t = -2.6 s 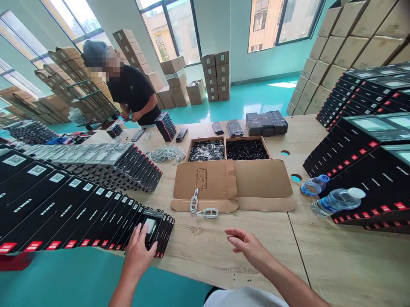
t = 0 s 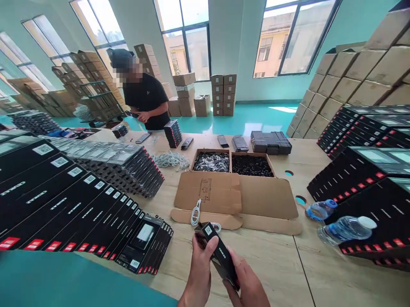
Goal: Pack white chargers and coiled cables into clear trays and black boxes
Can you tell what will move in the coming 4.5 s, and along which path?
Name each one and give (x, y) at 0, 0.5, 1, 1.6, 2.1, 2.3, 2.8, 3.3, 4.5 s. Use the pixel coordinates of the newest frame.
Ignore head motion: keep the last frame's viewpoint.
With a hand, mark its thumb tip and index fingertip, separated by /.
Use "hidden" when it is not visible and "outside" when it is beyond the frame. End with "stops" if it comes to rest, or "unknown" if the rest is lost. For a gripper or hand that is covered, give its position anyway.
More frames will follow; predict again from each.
black charger box: (218, 254) (196, 276) (190, 268) (233, 259) (210, 261) (193, 258) (187, 254) stops
clear tray with white charger: hidden hidden hidden hidden (236, 246) (246, 246) (243, 247) (243, 247) hidden
coiled white cable: (215, 227) (215, 227) (215, 227) (215, 227) (215, 227) (215, 227) (209, 223) (234, 231) (240, 249)
left hand: (217, 237)/(210, 229) (213, 279)/(216, 248) (204, 282)/(207, 246) (234, 271)/(238, 239) (214, 267)/(213, 238) (201, 260)/(188, 238) (206, 241)/(199, 239) (241, 226)/(241, 232) (254, 258)/(243, 255)
right hand: (228, 277)/(226, 248) (213, 275)/(208, 252) (211, 272)/(202, 243) (259, 257)/(248, 233) (248, 243)/(251, 240) (254, 232)/(255, 233) (215, 225)/(212, 222) (237, 227)/(238, 226) (242, 243)/(243, 245)

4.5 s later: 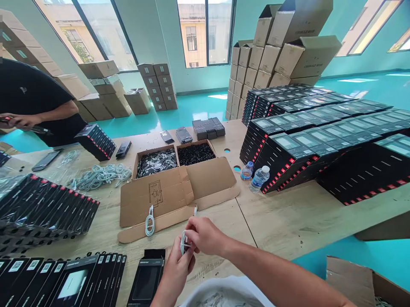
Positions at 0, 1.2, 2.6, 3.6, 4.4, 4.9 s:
clear tray with white charger: hidden (202, 232) (184, 219) (181, 226) (182, 231) (187, 233)
coiled white cable: (186, 241) (232, 225) (195, 232) (193, 239) (192, 248) (194, 253)
left hand: (196, 242)/(190, 244) (200, 233)/(196, 236) (195, 228)/(189, 226) (189, 232)/(183, 215) (190, 237)/(185, 219) (193, 240)/(190, 221)
right hand: (185, 235)/(186, 237) (227, 200)/(225, 209) (199, 225)/(196, 211) (203, 218)/(201, 213) (194, 221)/(186, 224) (197, 228)/(191, 222)

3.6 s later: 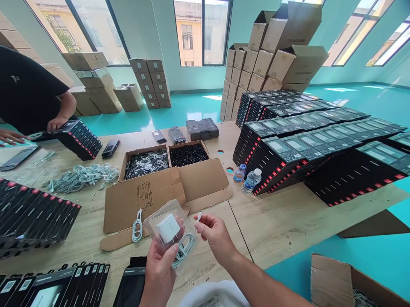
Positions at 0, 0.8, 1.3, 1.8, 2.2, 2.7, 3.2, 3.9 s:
clear tray with white charger: (170, 234) (172, 239) (177, 240) (165, 241) (167, 242) (171, 241) (175, 244) (198, 231)
coiled white cable: (183, 246) (182, 257) (184, 262) (174, 261) (176, 260) (180, 259) (181, 262) (195, 245)
left hand: (179, 240)/(173, 221) (180, 245)/(175, 225) (184, 248)/(180, 227) (171, 248)/(167, 225) (173, 251)/(170, 224) (178, 250)/(174, 225) (173, 254)/(177, 225) unknown
right hand: (194, 224)/(192, 219) (185, 227)/(176, 230) (188, 234)/(182, 227) (181, 239)/(170, 224) (183, 250)/(172, 224) (185, 238)/(175, 223) (198, 213)/(192, 203) (207, 212)/(207, 211)

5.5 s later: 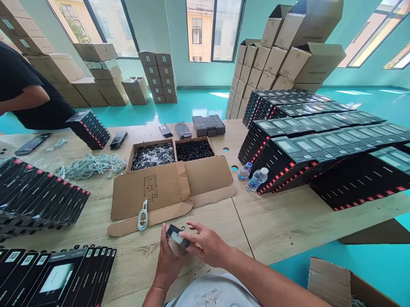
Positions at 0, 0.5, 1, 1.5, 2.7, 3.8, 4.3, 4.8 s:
black charger box: (176, 241) (192, 250) (194, 256) (189, 259) (179, 264) hidden hidden hidden
clear tray with white charger: (177, 240) (191, 245) (191, 260) (186, 262) (178, 263) hidden hidden hidden
coiled white cable: hidden (191, 257) (192, 275) (189, 277) (179, 275) hidden hidden hidden
black charger box: (396, 159) (396, 159) (396, 159) (396, 159) hidden hidden outside (323, 190)
clear tray with white charger: hidden hidden hidden hidden hidden hidden (395, 150) (291, 189)
right hand: (188, 249)/(179, 235) (209, 203)/(200, 205) (208, 211)/(200, 214) (201, 230)/(200, 227) (187, 238)/(183, 230) (248, 212)/(244, 211) (389, 170)/(404, 160) (305, 215)/(311, 204)

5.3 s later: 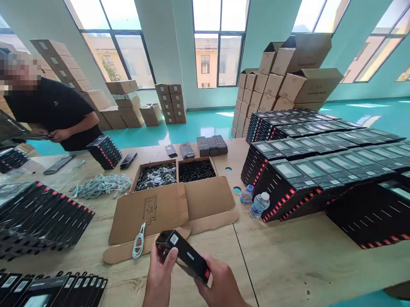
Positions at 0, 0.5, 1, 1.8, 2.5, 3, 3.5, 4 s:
black charger box: (183, 255) (156, 278) (166, 277) (182, 268) (157, 281) (142, 290) stops
clear tray with white charger: hidden hidden hidden hidden (203, 251) (190, 286) (199, 289) (199, 289)
coiled white cable: (138, 243) (138, 243) (138, 243) (138, 243) (138, 243) (138, 243) (140, 247) (180, 247)
left hand: (174, 242)/(171, 235) (168, 282)/(172, 253) (175, 281)/(176, 253) (181, 274)/(180, 250) unknown
right hand: (192, 288)/(191, 267) (179, 282)/(171, 259) (186, 277)/(180, 252) (196, 264)/(188, 260) (208, 228)/(208, 229) (178, 243)/(178, 245) (141, 243)/(142, 241) (180, 238)/(184, 234)

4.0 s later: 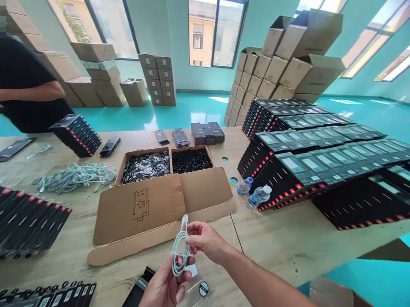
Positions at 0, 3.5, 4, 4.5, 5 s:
coiled white cable: (181, 250) (218, 269) (210, 253) (215, 248) (218, 250)
right hand: (182, 242)/(184, 235) (224, 281)/(216, 268) (214, 265)/(207, 259) (216, 245)/(214, 247) (214, 237)/(209, 225)

